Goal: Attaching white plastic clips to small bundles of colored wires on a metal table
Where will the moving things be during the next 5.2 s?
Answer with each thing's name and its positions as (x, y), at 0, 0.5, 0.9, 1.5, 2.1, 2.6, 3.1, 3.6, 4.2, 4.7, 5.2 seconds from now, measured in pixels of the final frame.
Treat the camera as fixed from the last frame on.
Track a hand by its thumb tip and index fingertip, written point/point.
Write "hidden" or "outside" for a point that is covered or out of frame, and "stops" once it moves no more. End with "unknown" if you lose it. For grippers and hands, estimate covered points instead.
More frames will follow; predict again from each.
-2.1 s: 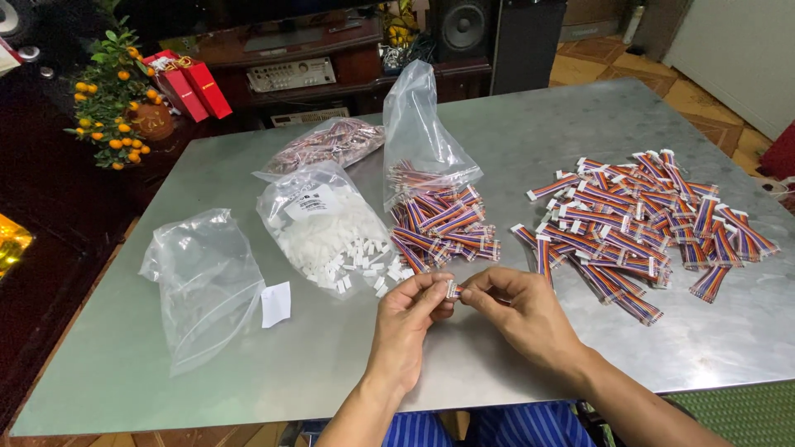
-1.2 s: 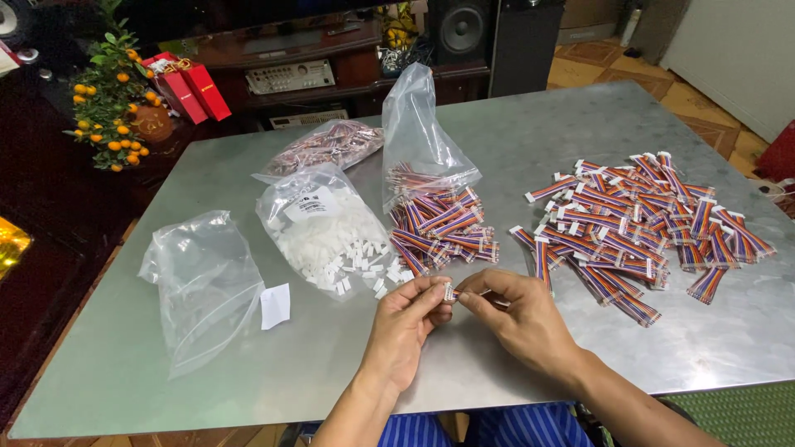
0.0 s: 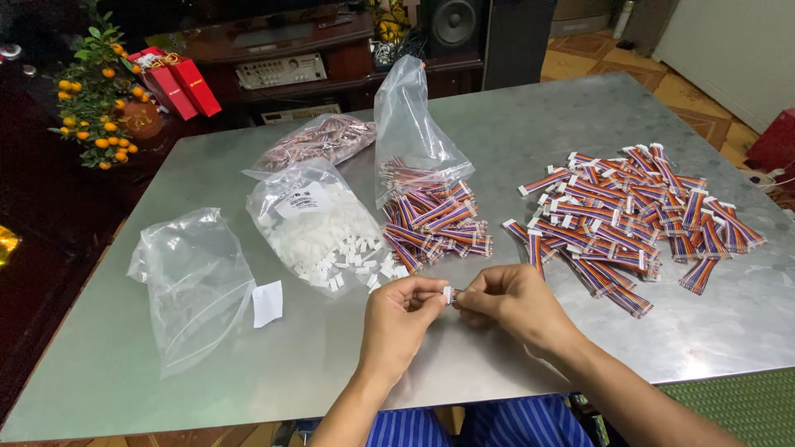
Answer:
colored wire bundle: (458, 296) (456, 295) (460, 292) (450, 303) (453, 296) (449, 297) hidden hidden (537, 241) stops
white plastic clip: (447, 294) (443, 293) (445, 291) (445, 292) (443, 291) (440, 291) hidden hidden (508, 247) stops
colored wire bundle: hidden hidden hidden hidden hidden hidden hidden (457, 236) (411, 252) (454, 272) (465, 295)
left hand: (443, 297)/(448, 284) (439, 295)/(447, 285) (444, 291)/(448, 280) (441, 285)/(446, 302) (437, 283)/(438, 306) (434, 282)/(433, 304) (435, 277)/(440, 278) (436, 280)/(447, 280) (411, 282)/(413, 297) (448, 305)/(458, 311) (462, 311)/(468, 315)
right hand: (454, 295)/(467, 309) (453, 295)/(455, 306) (455, 296)/(462, 307) (452, 290)/(455, 304) (448, 296)/(452, 308) (445, 298)/(452, 314) (501, 241)/(511, 226) (473, 232)/(479, 251) (457, 278)/(453, 272) (449, 297)/(453, 301) (458, 285)/(466, 297)

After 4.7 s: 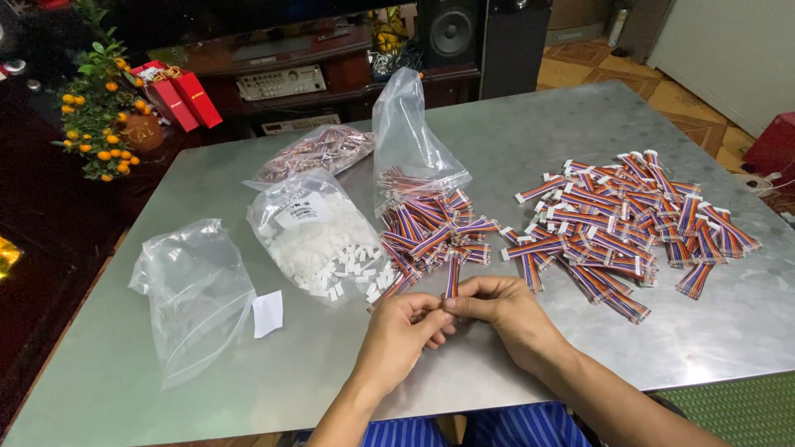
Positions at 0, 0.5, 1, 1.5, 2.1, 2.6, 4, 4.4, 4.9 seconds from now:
colored wire bundle: (452, 279) (463, 302) (453, 326) (446, 312) (461, 282) (459, 286) (446, 288) (447, 289) (452, 292)
left hand: (447, 313)/(456, 319) (460, 319)/(466, 322) (445, 298)/(448, 307) (436, 295)/(433, 305) (376, 300)/(369, 299) (372, 293)/(375, 297) (424, 282)/(432, 268) (428, 284)/(436, 271) (434, 287)/(441, 275)
right hand: (447, 304)/(452, 308) (456, 293)/(464, 305) (436, 309)/(454, 331) (442, 307)/(444, 323) (461, 284)/(468, 296) (460, 287)/(465, 300) (451, 291)/(447, 299) (452, 292)/(448, 299) (456, 289)/(462, 308)

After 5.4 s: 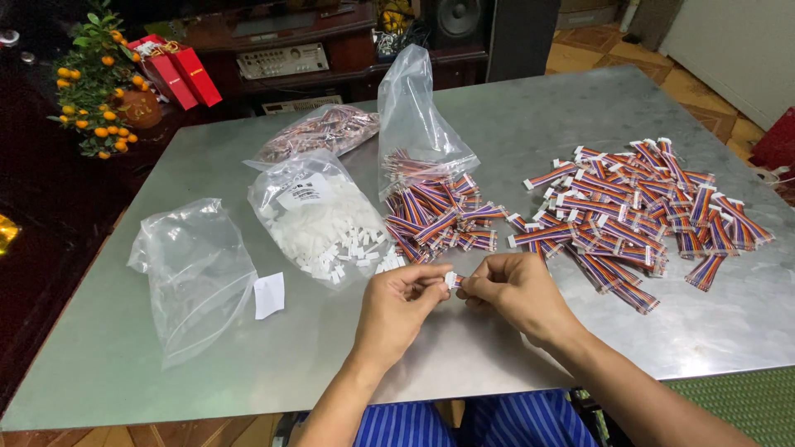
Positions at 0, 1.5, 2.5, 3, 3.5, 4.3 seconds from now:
colored wire bundle: (461, 282) (461, 279) (456, 286) (455, 288) (494, 277) (556, 261)
white plastic clip: (450, 281) (446, 276) (445, 280) (445, 280) (477, 264) (527, 240)
left hand: (444, 286)/(452, 266) (441, 277)/(447, 263) (439, 273)/(441, 298) (439, 273)/(444, 294) (441, 273)/(447, 271) (454, 286)/(458, 288)
right hand: (463, 282)/(471, 297) (455, 284)/(466, 297) (449, 291)/(455, 302) (451, 290)/(455, 307) (527, 222)/(536, 217) (455, 276)/(459, 284)

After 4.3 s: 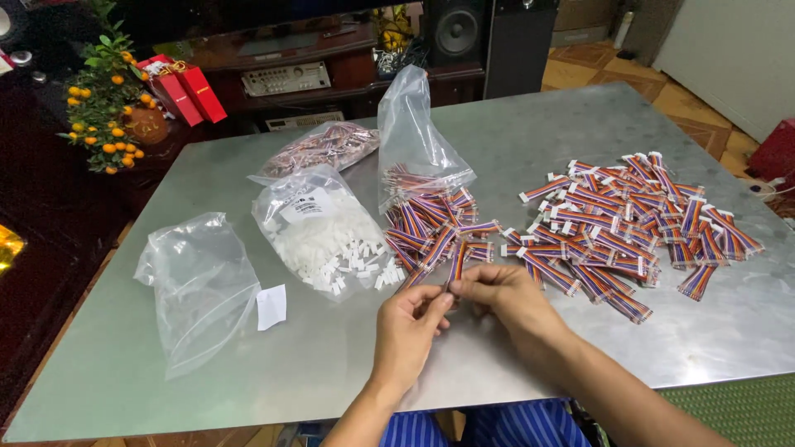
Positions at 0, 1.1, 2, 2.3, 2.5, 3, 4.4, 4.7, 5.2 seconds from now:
colored wire bundle: (456, 269) (452, 325) (464, 269) (455, 282) (452, 286) (446, 287) (457, 291) stops
white plastic clip: hidden hidden hidden hidden hidden (433, 283) (446, 289) stops
left hand: (451, 297)/(455, 299) (447, 294)/(446, 300) (389, 290)/(375, 289) (379, 280)/(374, 287) (403, 288)/(397, 294) (428, 281)/(434, 273) (440, 294)/(444, 275) (445, 298)/(447, 283) (440, 296)/(445, 283)
right hand: (451, 287)/(456, 295) (438, 310)/(452, 325) (468, 273)/(467, 284) (457, 284)/(458, 295) (451, 286)/(460, 301) (453, 289)/(449, 300) (461, 296)/(464, 310) (460, 297)/(467, 310) (453, 295)/(459, 308)

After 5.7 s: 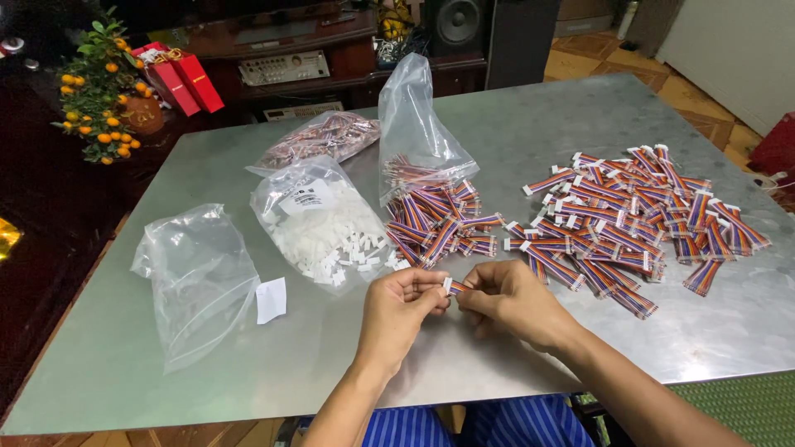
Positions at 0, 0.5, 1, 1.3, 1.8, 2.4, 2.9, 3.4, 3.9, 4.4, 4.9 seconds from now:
colored wire bundle: (462, 289) (456, 289) (460, 305) (453, 291) (451, 289) hidden hidden (525, 230) stops
white plastic clip: (447, 286) (445, 284) (443, 284) (442, 284) hidden hidden hidden (505, 211) stops
colored wire bundle: hidden hidden hidden hidden hidden hidden hidden (457, 255) (463, 278) (458, 307) (454, 307)
left hand: (445, 289)/(448, 276) (443, 277)/(448, 290) (445, 283)/(447, 304) (437, 277)/(441, 300) (441, 279)/(443, 300) (412, 267)/(422, 264) (410, 269)/(414, 267) (453, 291)/(457, 290) (462, 308)/(462, 316) (452, 284)/(450, 278) (449, 282)/(445, 289)
right hand: (456, 298)/(466, 307) (449, 293)/(458, 303) (453, 288)/(454, 302) (447, 294)/(452, 304) (449, 289)/(455, 305) (522, 233)/(528, 237) (464, 234)/(453, 228) (454, 280)/(460, 289) (455, 282)/(463, 295) (446, 293)/(462, 313) (441, 294)/(459, 316)

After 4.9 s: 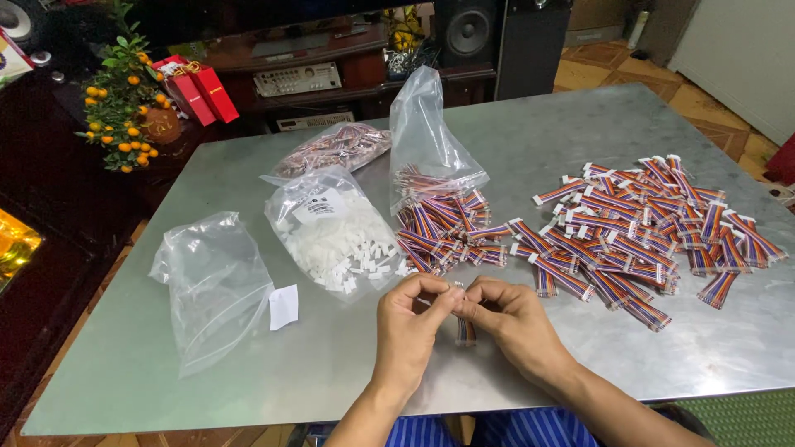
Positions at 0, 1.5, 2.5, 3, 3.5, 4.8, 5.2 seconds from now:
colored wire bundle: (465, 315) (464, 290) (463, 291) (469, 294) (467, 297) (465, 299) (455, 303)
white plastic clip: hidden (381, 270) (451, 286) (457, 292) stops
left hand: (459, 291)/(455, 298) (383, 275)/(379, 278) (444, 284)/(452, 276) (450, 290)/(457, 279) (449, 296)/(456, 284) (451, 296)/(457, 285) (448, 286)/(453, 301)
right hand: (451, 302)/(469, 325) (464, 290)/(468, 302) (468, 290)/(466, 304) (471, 298)/(474, 310) (469, 298)/(474, 310) (462, 307)/(467, 315) (457, 298)/(460, 308)

